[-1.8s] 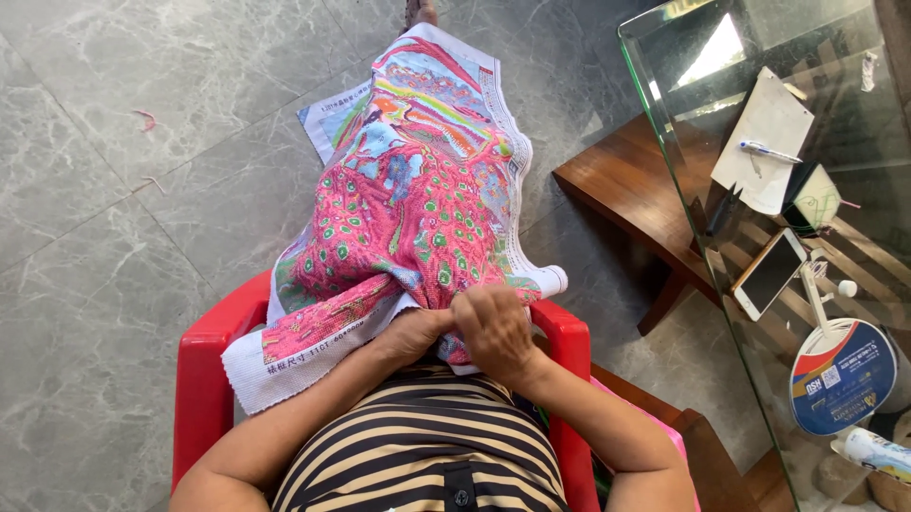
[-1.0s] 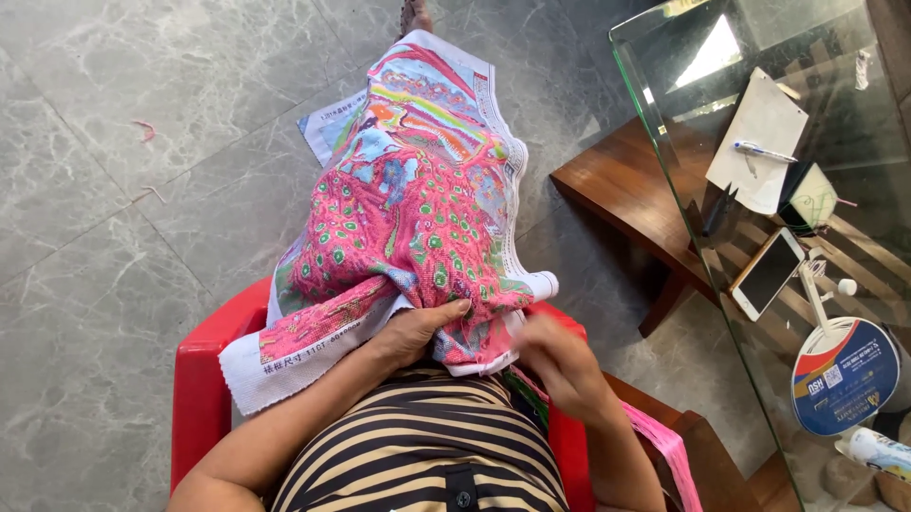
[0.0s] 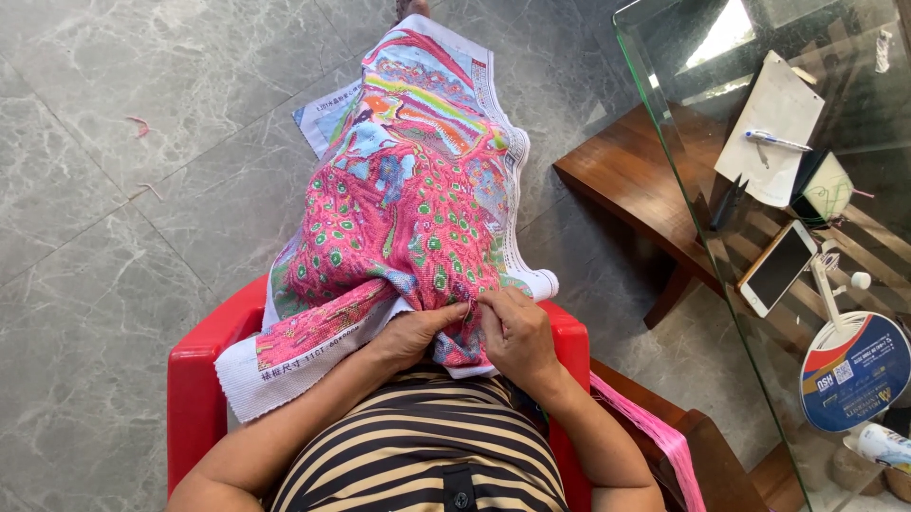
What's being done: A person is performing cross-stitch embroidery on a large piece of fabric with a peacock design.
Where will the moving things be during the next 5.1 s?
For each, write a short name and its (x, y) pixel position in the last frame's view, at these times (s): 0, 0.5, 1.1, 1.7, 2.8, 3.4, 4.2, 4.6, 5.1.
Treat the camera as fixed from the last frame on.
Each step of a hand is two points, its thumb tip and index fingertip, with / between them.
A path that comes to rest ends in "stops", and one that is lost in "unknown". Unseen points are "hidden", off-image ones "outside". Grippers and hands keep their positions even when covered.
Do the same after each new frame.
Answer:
left hand: (468, 309)/(474, 297) (470, 290)/(475, 283) stops
right hand: (482, 302)/(475, 303) (483, 297)/(479, 299) (495, 296)/(491, 295) (491, 301)/(483, 298) (487, 298)/(481, 295) (492, 302)/(489, 287) (492, 302)/(486, 293) (486, 304)/(483, 300) (484, 301)/(479, 298)

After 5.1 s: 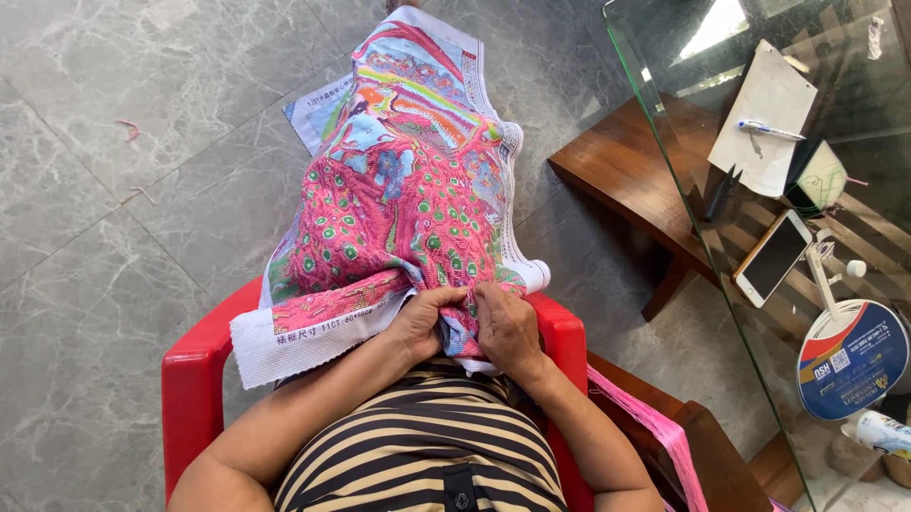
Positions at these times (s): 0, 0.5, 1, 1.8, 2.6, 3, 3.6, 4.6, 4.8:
needle with pink thread: (471, 293) (468, 294) (480, 299) (456, 297) (444, 290) (438, 290) (468, 237) (458, 287) (459, 286)
left hand: (464, 294)/(469, 288) (464, 308)/(468, 298) (455, 309)/(459, 299) (453, 313)/(457, 304) (454, 312)/(454, 304) (454, 310)/(453, 298) (453, 320)/(457, 306) (449, 293)/(455, 284) (449, 294)/(455, 284)
right hand: (477, 297)/(472, 294) (473, 291)/(470, 295) (492, 303)/(504, 277) (462, 300)/(460, 299) (447, 290)/(455, 289) (440, 293)/(445, 291) (477, 189)/(475, 196) (469, 292)/(462, 288) (478, 294)/(464, 285)

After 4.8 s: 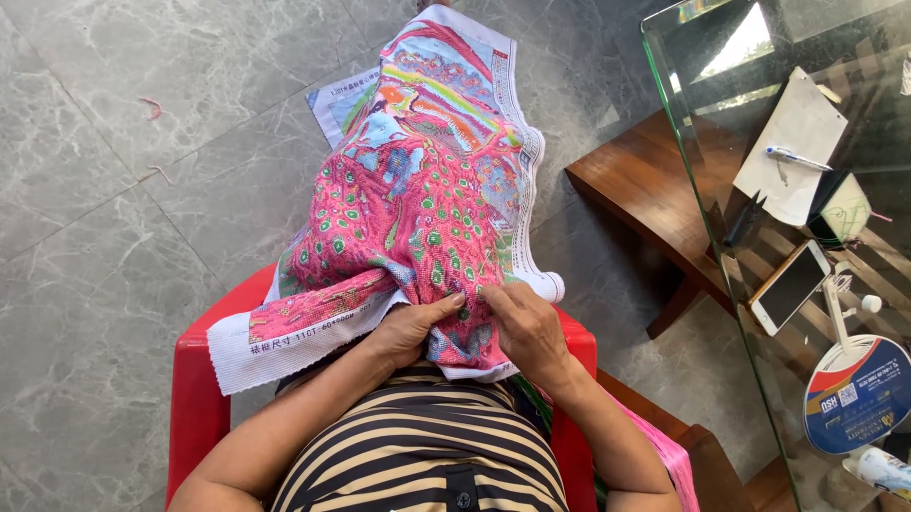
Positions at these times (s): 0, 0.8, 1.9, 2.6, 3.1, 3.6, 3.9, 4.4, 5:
needle with pink thread: (477, 293) (472, 297) (471, 297) (459, 299) (516, 335) (534, 349) (481, 305) stops
left hand: (465, 300)/(471, 290) (466, 300)/(470, 287) (465, 303)/(471, 292) (476, 316)/(480, 301) (468, 318)/(475, 305) (467, 322)/(474, 314) (467, 324)/(474, 307) (469, 323)/(476, 301) (476, 322)/(480, 306)
right hand: (495, 302)/(481, 293) (491, 308)/(478, 296) (489, 299)/(481, 296) (467, 300)/(467, 296) (553, 338)/(545, 338) (565, 369)/(549, 370) (485, 309)/(481, 303) (483, 303)/(480, 303) (479, 302)/(484, 307)

